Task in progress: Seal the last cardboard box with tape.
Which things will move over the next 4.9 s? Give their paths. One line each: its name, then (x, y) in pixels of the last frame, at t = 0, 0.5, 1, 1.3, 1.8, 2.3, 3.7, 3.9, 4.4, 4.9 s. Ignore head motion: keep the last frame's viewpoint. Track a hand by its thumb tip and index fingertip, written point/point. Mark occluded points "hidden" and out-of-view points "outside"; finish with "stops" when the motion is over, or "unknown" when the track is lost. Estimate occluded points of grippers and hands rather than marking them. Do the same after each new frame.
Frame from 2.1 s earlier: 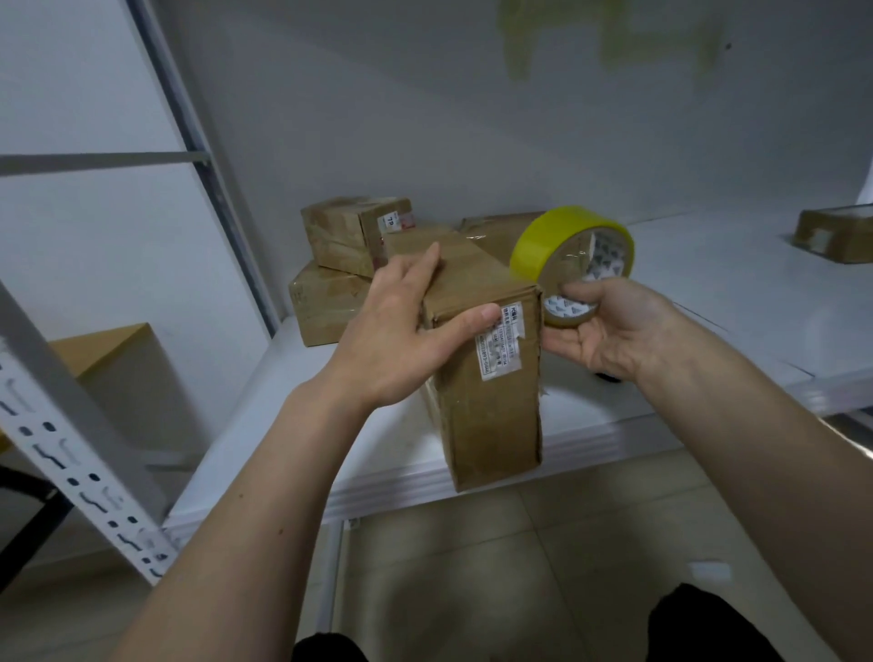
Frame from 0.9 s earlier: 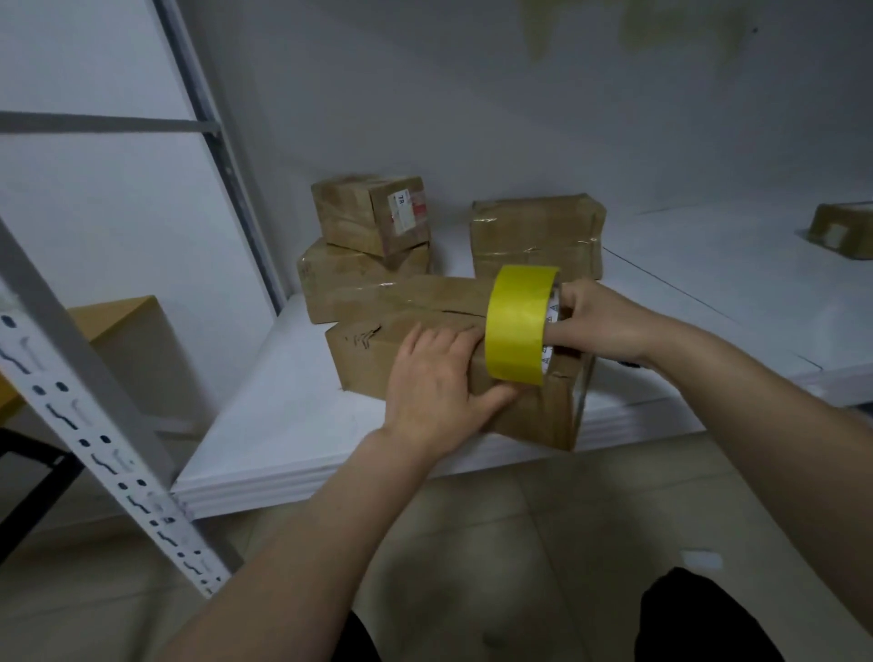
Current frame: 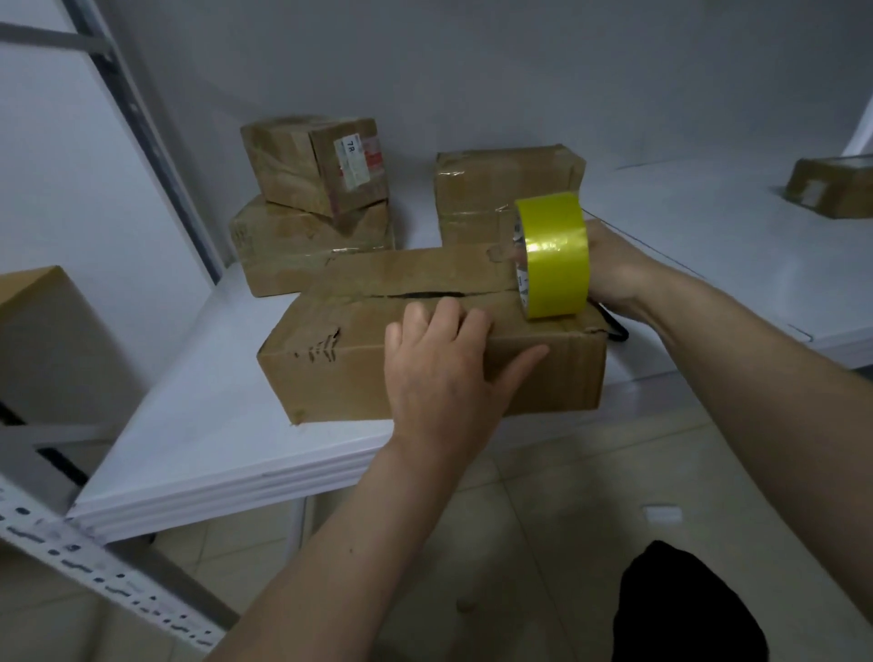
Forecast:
large cardboard box: (430, 334) (404, 344) (384, 337) (386, 336) (402, 329) stops
yellow tape roll: (551, 255) (524, 252) (494, 250) (494, 254) (503, 250) (495, 241) (511, 228) (511, 227) (499, 217) (500, 213)
black-handled scissors: (610, 322) (610, 322) (608, 315) (607, 312) (606, 308) (606, 324) (654, 318) (653, 306) (619, 276) (589, 268)
left hand: (535, 340)/(476, 336) (511, 334)/(456, 337) (525, 341)/(528, 320) (523, 350)/(530, 330) (512, 313)/(500, 283) (529, 316)/(499, 229) (530, 256)/(507, 218) (528, 267)/(498, 203) (515, 274)/(475, 190) (513, 280)/(471, 181)
right hand: (524, 269)/(538, 274) (491, 264)/(495, 256) (487, 250)/(482, 253) (485, 248)/(482, 250) (615, 323)/(626, 331) (628, 356)/(647, 326) (667, 363)/(640, 353) (677, 342)/(641, 343) (613, 314)/(608, 311) (607, 307)/(587, 310)

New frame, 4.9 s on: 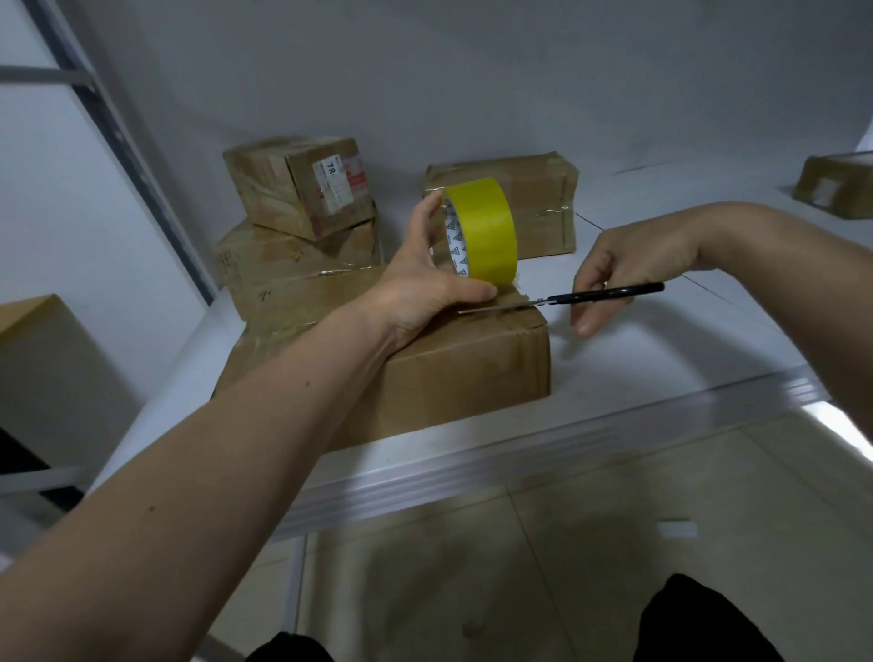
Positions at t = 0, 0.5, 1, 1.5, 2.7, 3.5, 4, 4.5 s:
yellow tape roll: (480, 233) (477, 235) (475, 225) (472, 224) (468, 218) (467, 214) (391, 191) (410, 177)
black-handled scissors: (570, 298) (568, 298) (577, 294) (571, 295) (556, 295) (540, 295) (573, 262) (580, 324)
left hand: (495, 305)/(449, 201) (487, 306)/(451, 201) (486, 302)/(445, 195) (485, 300)/(438, 193) (484, 294)/(438, 188) (484, 292)/(438, 185) (441, 240)/(344, 178) (441, 240)/(354, 139)
right hand: (590, 340)/(574, 335) (584, 341)/(591, 328) (588, 333)/(591, 326) (591, 330)/(587, 325) (570, 337)/(589, 326) (544, 335)/(565, 317) (548, 294)/(589, 297) (599, 322)/(626, 319)

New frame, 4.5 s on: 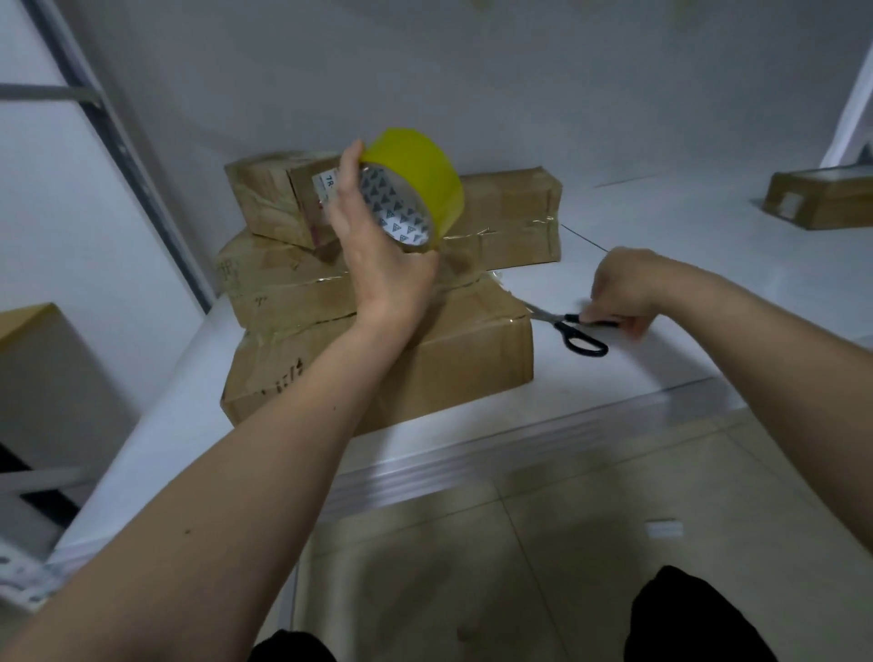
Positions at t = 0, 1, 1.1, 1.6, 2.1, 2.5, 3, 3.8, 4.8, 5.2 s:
large cardboard box: (382, 347) (385, 355) (388, 354) (389, 353) (382, 350) (413, 353) (393, 363) stops
yellow tape roll: (408, 188) (351, 229) (354, 229) (351, 224) (175, 276) (241, 301) (348, 296) (368, 256) (377, 381) (378, 448)
left hand: (436, 247)/(356, 154) (400, 275)/(293, 208) (403, 275)/(296, 208) (403, 274)/(289, 196) (252, 305)/(123, 263) (310, 329)/(181, 300) (355, 407)/(352, 252) (312, 329)/(316, 278) (323, 332)/(323, 301) (334, 331)/(335, 316)
right hand: (584, 323)/(609, 320) (483, 294)/(477, 288) (466, 288)/(472, 286) (499, 283)/(474, 279) (351, 381)/(370, 349) (432, 293)/(424, 331) (351, 297)/(321, 216) (416, 244)/(386, 210) (356, 452)/(371, 400) (368, 430)/(378, 457)

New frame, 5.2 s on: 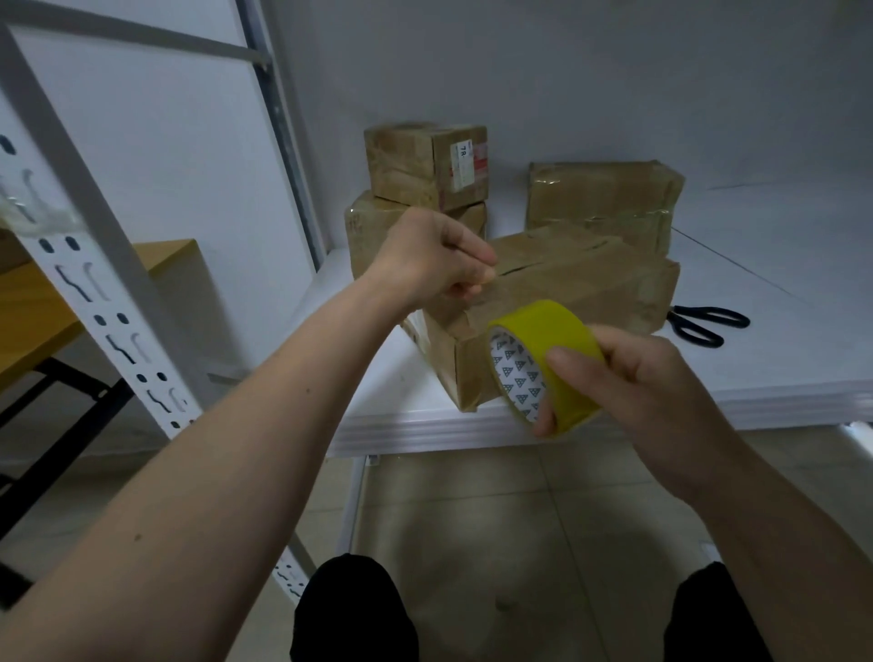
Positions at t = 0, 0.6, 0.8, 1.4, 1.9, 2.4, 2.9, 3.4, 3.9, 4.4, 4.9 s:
large cardboard box: (539, 307) (539, 307) (539, 307) (539, 307) (530, 302) (534, 304) (538, 304) (549, 303) (555, 309) (543, 312) (492, 313)
yellow tape roll: (546, 367) (534, 334) (531, 327) (534, 332) (530, 337) (532, 373) (525, 396) (528, 396) (540, 400) (548, 406) (600, 302)
left hand: (482, 278)/(485, 265) (478, 289)/(486, 281) (475, 291)/(486, 282) (465, 280)/(470, 255) (491, 353)/(497, 307) (480, 390)/(493, 301) (518, 318)/(515, 294) (473, 321)/(475, 320) (486, 432)/(472, 308) (493, 424)/(477, 333) (534, 364)/(507, 269)
right hand: (547, 347)/(537, 379) (518, 287)/(514, 319) (515, 282)/(514, 312) (527, 294)/(515, 318) (527, 290)/(516, 317) (535, 339)/(521, 378) (529, 369)/(513, 400) (530, 367)/(519, 402) (553, 367)/(532, 397) (535, 436)/(548, 403) (603, 327)/(621, 314)

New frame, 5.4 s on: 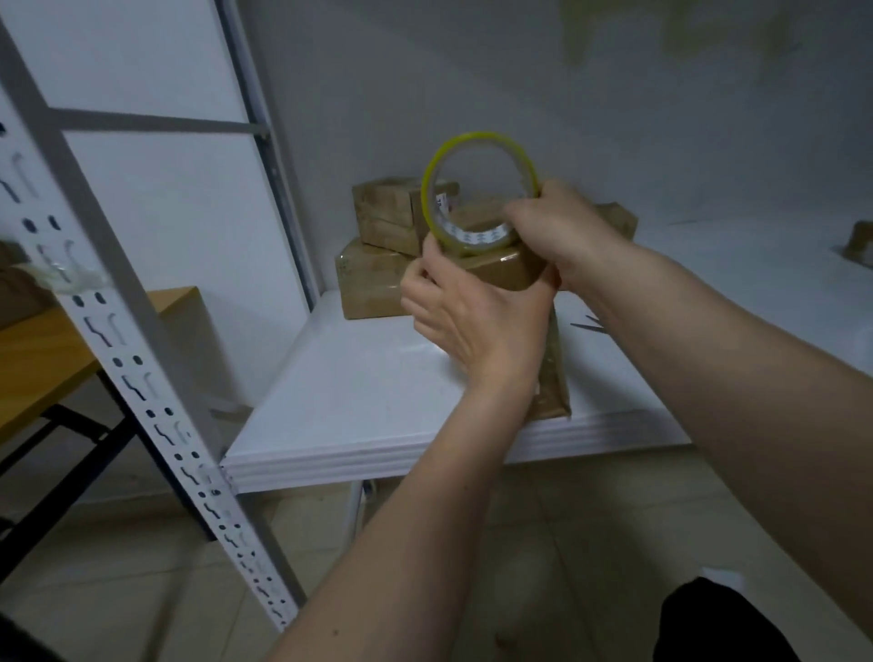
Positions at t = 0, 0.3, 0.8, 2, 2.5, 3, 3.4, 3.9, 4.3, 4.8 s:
large cardboard box: (511, 307) (513, 304) (532, 305) (535, 296) (536, 295) (533, 299) (527, 299) (524, 305) (526, 350) (524, 362)
yellow tape roll: (482, 192) (509, 190) (586, 185) (599, 177) (614, 203) (620, 237) (613, 257) (495, 212) (454, 306) (501, 304)
left hand: (554, 259)/(430, 234) (579, 263)/(444, 213) (586, 265)/(495, 215) (570, 270)/(559, 249) (569, 275)/(538, 265) (570, 275)/(529, 260) (572, 270)/(538, 258) (473, 261)/(440, 253) (474, 350)/(448, 328) (471, 355)/(452, 332)
right hand: (500, 209)/(497, 211) (545, 211)/(537, 216) (606, 207)/(603, 202) (606, 211)/(597, 209) (602, 234)/(598, 233) (603, 265)/(587, 249) (586, 293)/(572, 278) (513, 235)/(504, 258) (477, 300)/(494, 311) (519, 306)/(527, 320)

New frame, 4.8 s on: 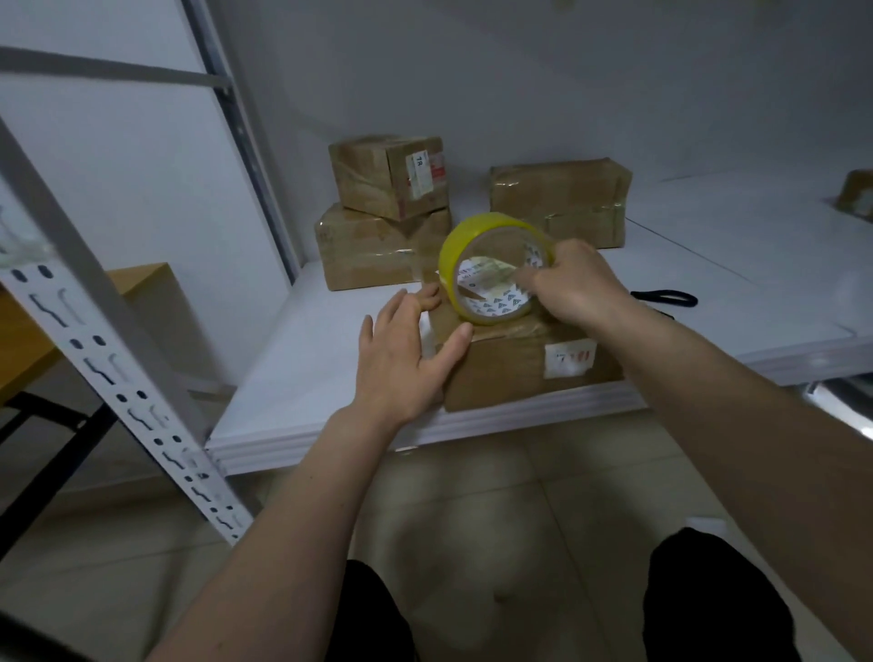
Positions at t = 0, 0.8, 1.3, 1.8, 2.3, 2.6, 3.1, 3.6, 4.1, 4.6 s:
large cardboard box: (525, 328) (521, 321) (525, 319) (527, 312) stops
yellow tape roll: (495, 269) (527, 263) (565, 257) (559, 259) (542, 262) (576, 258) (596, 255) (616, 252) (618, 252) (658, 252)
left hand: (467, 324)/(444, 301) (474, 324)/(446, 291) (478, 321)/(440, 294) (550, 338)/(480, 282) (564, 380)/(504, 290) (564, 380)/(503, 283) (588, 380)/(529, 281) (600, 374)/(534, 279) (603, 374)/(554, 271) (609, 369)/(551, 269)
right hand: (515, 270)/(524, 285) (533, 260)/(566, 267) (574, 260)/(585, 269) (571, 260)/(568, 276) (551, 268)/(564, 286) (595, 256)/(586, 257) (591, 263)/(594, 266) (628, 248)/(620, 253) (604, 265)/(609, 272) (656, 249)/(652, 265)

